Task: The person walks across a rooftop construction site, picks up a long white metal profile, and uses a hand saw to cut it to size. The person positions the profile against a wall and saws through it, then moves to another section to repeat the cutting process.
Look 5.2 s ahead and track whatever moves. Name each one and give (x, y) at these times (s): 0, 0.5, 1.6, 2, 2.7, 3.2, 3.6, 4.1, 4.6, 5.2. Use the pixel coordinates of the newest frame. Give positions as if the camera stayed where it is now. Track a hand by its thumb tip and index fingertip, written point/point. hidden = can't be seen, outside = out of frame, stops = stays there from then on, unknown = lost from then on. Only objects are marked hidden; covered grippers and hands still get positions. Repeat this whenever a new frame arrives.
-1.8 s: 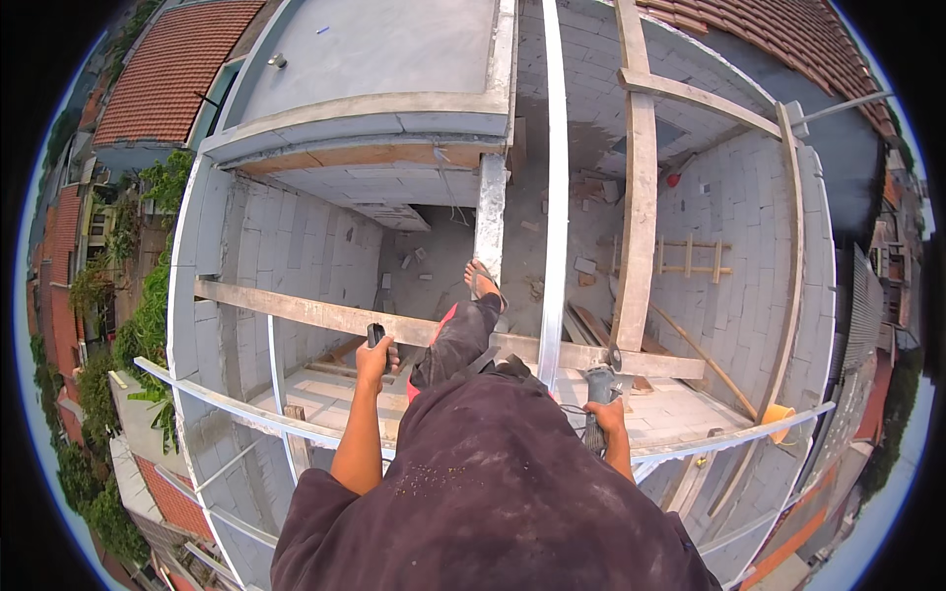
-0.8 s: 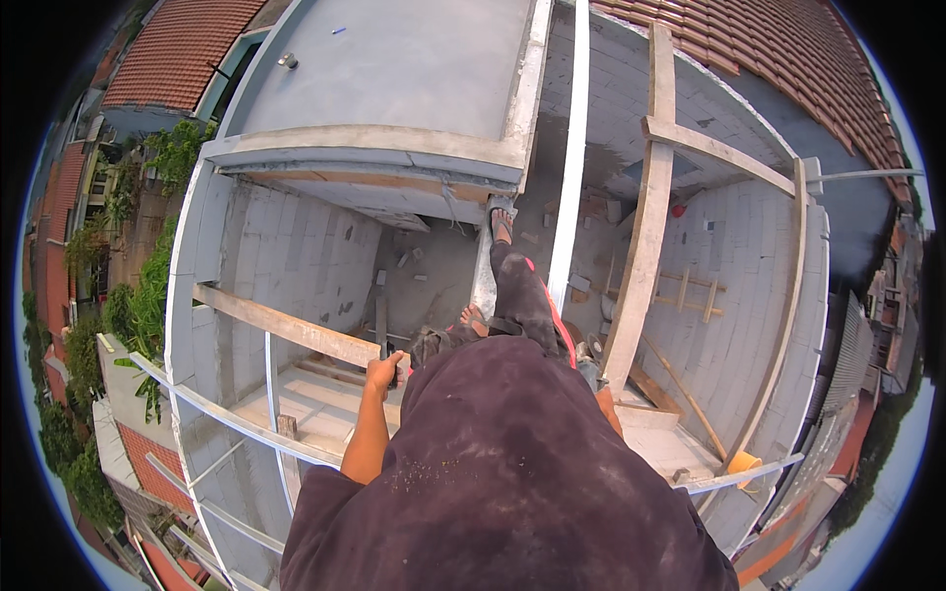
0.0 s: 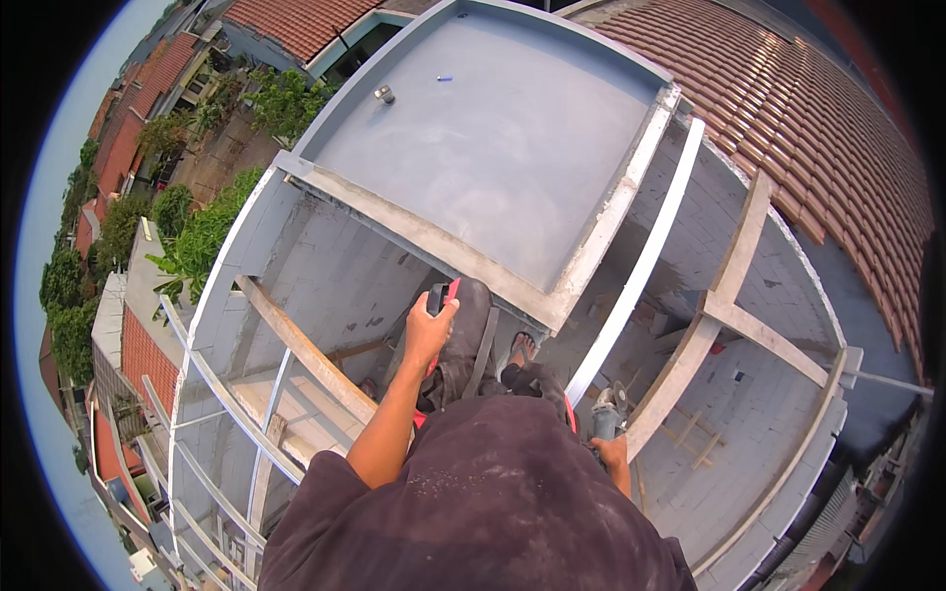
angle grinder with cord: (606, 417) (608, 384) (502, 241) (458, 215) (393, 328) (385, 346) stops
small black device: (436, 300) (424, 278) (353, 262) (336, 283) (390, 367) (394, 373) (385, 368) stops
left hand: (454, 301)/(446, 302) (438, 276)/(438, 287) (363, 256)/(361, 272) (338, 271)/(349, 284) (389, 362)/(392, 376) (394, 368)/(398, 380) (394, 370)/(398, 382) (424, 406)/(437, 407) (456, 397)/(465, 394) (469, 431)/(476, 428)
right hand: (593, 443)/(613, 435) (596, 413)/(616, 406) (521, 272)/(539, 255) (482, 232)/(492, 215) (416, 328)/(410, 314) (402, 343)/(395, 337) (402, 348)/(395, 342) (426, 347)/(428, 336) (410, 348)/(423, 344) (411, 402)/(402, 395)

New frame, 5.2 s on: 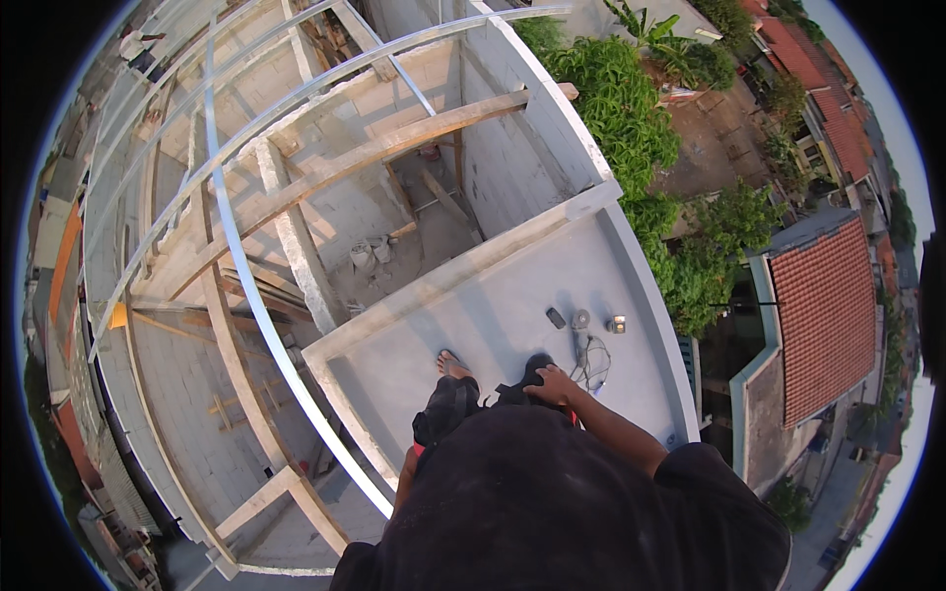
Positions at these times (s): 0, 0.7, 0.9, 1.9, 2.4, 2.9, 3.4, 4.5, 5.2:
left hand: (435, 450)/(433, 450) (449, 410)/(437, 400) (474, 431)/(470, 426) (495, 500)/(492, 488) (458, 497)/(455, 485) (393, 539)/(397, 524) (325, 514)/(335, 497) (222, 375)/(223, 383) (248, 340)/(252, 348)
right hand: (525, 391)/(538, 372) (555, 323)/(553, 326) (594, 314)/(595, 310) (547, 329)/(545, 320) (402, 254)/(405, 250) (492, 367)/(496, 361) (453, 319)/(463, 313) (640, 390)/(680, 401) (440, 217)/(463, 215)

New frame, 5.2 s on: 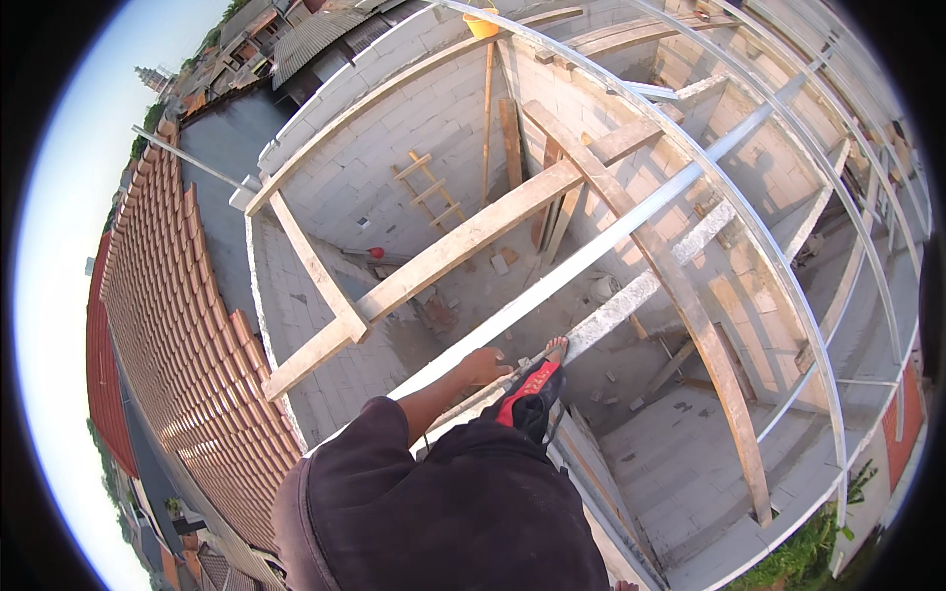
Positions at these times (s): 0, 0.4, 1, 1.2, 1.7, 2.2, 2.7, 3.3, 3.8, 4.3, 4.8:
left hand: (512, 373)/(502, 360) (506, 353)/(496, 355) (498, 305)/(493, 311) (505, 281)/(500, 289) (553, 271)/(546, 279) (598, 212)/(590, 223) (618, 228)/(606, 233) (678, 171)/(671, 180) (686, 144)/(679, 154) (702, 164)/(698, 177) (730, 135)/(717, 146)
right hand: (639, 574)/(640, 573) (663, 533)/(668, 532) (733, 455)/(738, 454) (688, 474)/(692, 473) (685, 411)/(686, 411) (758, 347)/(756, 351) (795, 371)/(792, 375) (850, 235)/(850, 242) (830, 343)/(827, 352) (846, 237)/(845, 239) (853, 217)/(852, 223)

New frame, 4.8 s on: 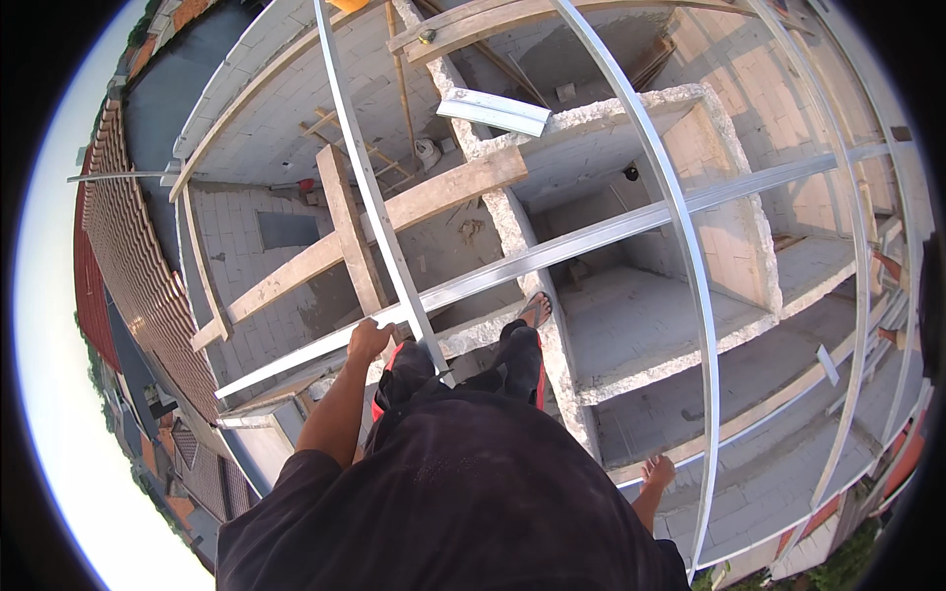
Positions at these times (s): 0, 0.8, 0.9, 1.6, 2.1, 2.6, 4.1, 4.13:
left hand: (394, 324)/(378, 327) (421, 361)/(419, 367) (419, 355)/(415, 357) (425, 199)/(413, 209) (449, 174)/(419, 161) (389, 191)/(394, 215) (378, 81)/(353, 100) (377, 80)/(353, 99)
right hand: (663, 455)/(664, 453) (688, 349)/(695, 341) (675, 355)/(682, 347) (639, 169)/(649, 160) (615, 69)/(636, 59) (615, 67)/(638, 65) (583, 32)/(609, 15) (582, 33)/(608, 16)

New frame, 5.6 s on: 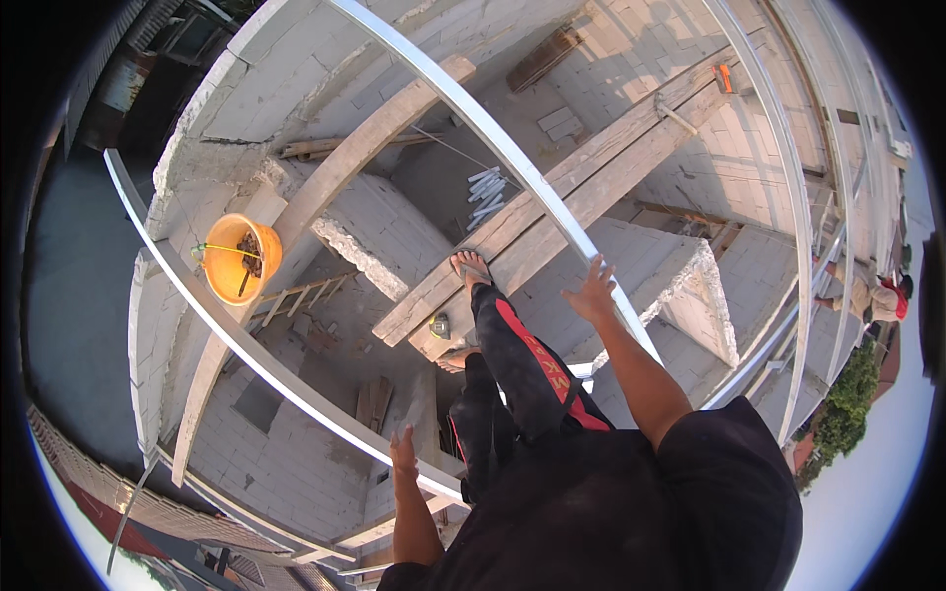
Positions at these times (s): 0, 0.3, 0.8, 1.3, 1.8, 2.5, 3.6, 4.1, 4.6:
left hand: (413, 423)/(395, 431) (410, 385)/(400, 392) (416, 314)/(389, 308) (540, 157)/(496, 154) (557, 211)/(525, 192) (469, 222)/(435, 229) (530, 280)/(522, 275) (570, 126)/(511, 122) (669, 95)/(627, 86)
right hand: (562, 297)/(602, 258) (560, 293)/(595, 256) (571, 345)/(570, 339) (610, 377)/(599, 365) (663, 366)/(651, 363) (676, 402)/(672, 402) (722, 160)/(713, 164) (738, 231)/(733, 232) (771, 237)/(762, 236)

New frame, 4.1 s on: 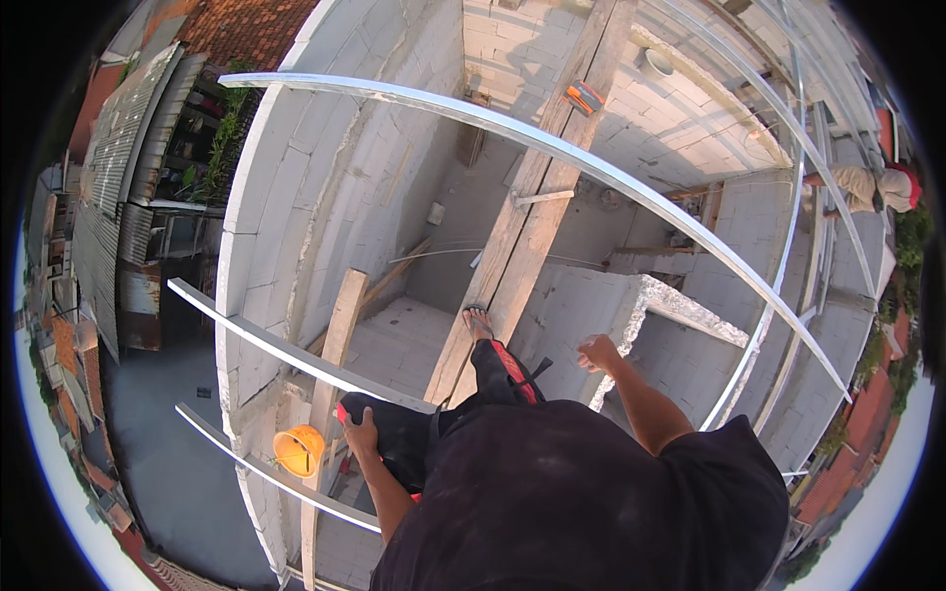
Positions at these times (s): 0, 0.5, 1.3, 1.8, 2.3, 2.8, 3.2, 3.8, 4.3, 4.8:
hand saw with orange handle: hidden hidden hidden outside outside outside outside outside (505, 28) (576, 84)
long white metal profile: (579, 158) (579, 158) (579, 158) (579, 158) (507, 101) (489, 101) (484, 99) (466, 103) (468, 104) (468, 92)
left hand: (368, 407)/(349, 411) (434, 313)/(416, 309) (462, 245)/(445, 254) (490, 120)/(471, 145) (478, 131)/(468, 147) (478, 134)/(479, 147) (481, 133)/(479, 143) (494, 118)/(471, 136) (490, 117)/(479, 135) (489, 112)/(479, 128)
right hand: (581, 349)/(580, 349) (616, 341)/(613, 338) (646, 260)/(641, 258) (638, 85)/(632, 88) outside outside outside (575, 18)/(577, 21) (598, 71)/(600, 71) (634, 131)/(637, 120)

